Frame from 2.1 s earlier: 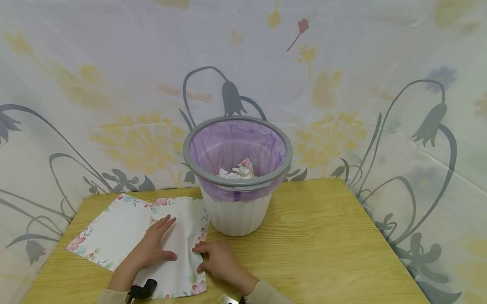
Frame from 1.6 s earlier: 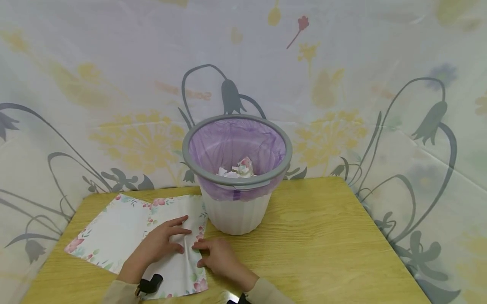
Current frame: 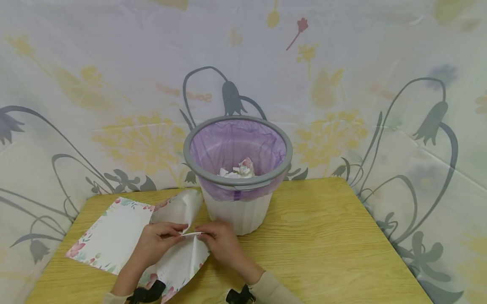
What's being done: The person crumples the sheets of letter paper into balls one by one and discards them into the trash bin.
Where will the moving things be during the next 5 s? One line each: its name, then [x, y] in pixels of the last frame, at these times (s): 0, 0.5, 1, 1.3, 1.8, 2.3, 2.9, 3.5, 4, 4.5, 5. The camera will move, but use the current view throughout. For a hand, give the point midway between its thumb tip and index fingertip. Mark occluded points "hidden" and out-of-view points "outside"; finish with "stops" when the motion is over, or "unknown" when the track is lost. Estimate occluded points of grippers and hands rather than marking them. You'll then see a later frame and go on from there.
floral-bordered letter paper sheet: [181, 245] [181, 249] [181, 251] [179, 253] [177, 256] [177, 256] [185, 247] [201, 251] [208, 255] [216, 252] [210, 243]
left hand: [187, 237] [184, 247] [182, 251] [179, 254] [177, 248] [177, 244] [172, 249] [198, 250] [212, 260] [220, 253] [217, 246]
right hand: [198, 233] [195, 236] [194, 229] [191, 232] [192, 239] [198, 242] [216, 238] [228, 237] [225, 237] [223, 231] [230, 230]

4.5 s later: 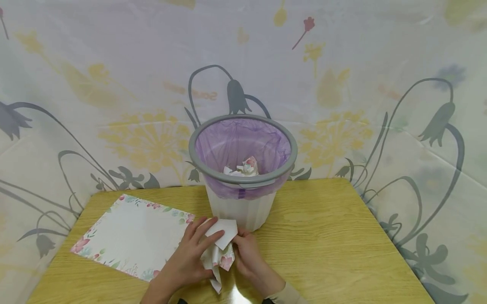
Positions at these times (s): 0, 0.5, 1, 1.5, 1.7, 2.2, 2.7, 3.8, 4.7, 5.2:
floral-bordered letter paper sheet: [219, 250] [213, 241] [215, 240] [216, 238] [216, 236] [217, 239] [221, 240] [229, 240] [227, 242] [230, 245]
left hand: [223, 251] [221, 244] [219, 241] [216, 240] [218, 241] [219, 239] [219, 235] [216, 237] [224, 237] [229, 243]
right hand: [227, 230] [233, 229] [229, 230] [221, 237] [220, 237] [224, 238] [231, 237] [250, 235] [244, 243] [244, 245]

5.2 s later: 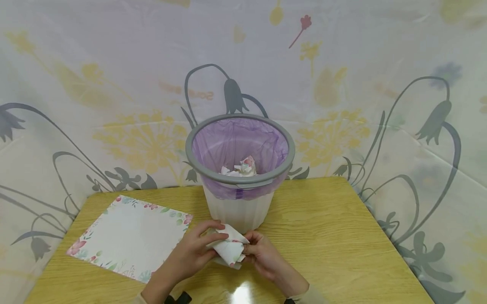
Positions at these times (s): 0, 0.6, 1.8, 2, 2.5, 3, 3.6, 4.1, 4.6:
floral-bordered letter paper sheet: [228, 246] [225, 241] [233, 245] [233, 246] [235, 243] [229, 240] [234, 241] [236, 248] [237, 254]
left hand: [227, 244] [217, 238] [228, 245] [229, 244] [229, 243] [219, 231] [219, 240] [227, 247] [229, 246]
right hand: [242, 245] [236, 239] [231, 240] [231, 240] [233, 240] [237, 237] [240, 229] [240, 240] [242, 247]

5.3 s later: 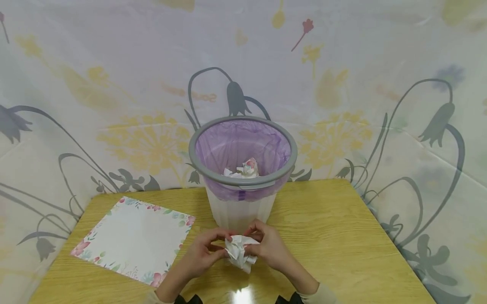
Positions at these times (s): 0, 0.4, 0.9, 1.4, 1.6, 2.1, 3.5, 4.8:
floral-bordered letter paper sheet: [241, 252] [240, 256] [233, 245] [230, 244] [228, 242] [227, 241] [235, 244] [232, 247]
left hand: [233, 246] [231, 251] [222, 241] [220, 235] [218, 233] [220, 231] [233, 245] [229, 241]

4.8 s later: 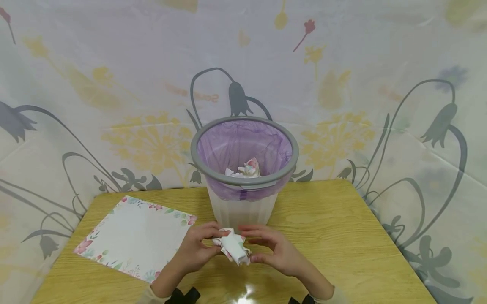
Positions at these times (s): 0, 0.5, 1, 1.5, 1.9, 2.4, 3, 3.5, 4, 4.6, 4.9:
left hand: [230, 240] [235, 247] [240, 243] [240, 241] [235, 243] [240, 252] [243, 248] [245, 247] [245, 247] [244, 250] [246, 252]
right hand: [247, 245] [245, 261] [242, 256] [238, 246] [234, 244] [237, 242] stops

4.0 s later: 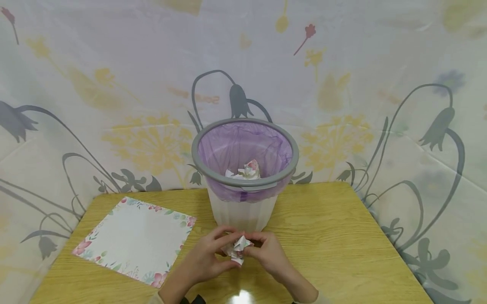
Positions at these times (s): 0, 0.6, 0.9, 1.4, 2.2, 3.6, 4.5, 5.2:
floral-bordered letter paper sheet: [238, 249] [236, 251] [238, 249] [238, 247] [233, 242] [184, 214] [169, 181] [178, 154]
left hand: [245, 249] [243, 252] [245, 254] [243, 253] [235, 248] [188, 216] [173, 184] [180, 155]
right hand: [240, 244] [238, 246] [240, 244] [240, 241] [251, 233] [304, 161] [294, 151] [294, 151]

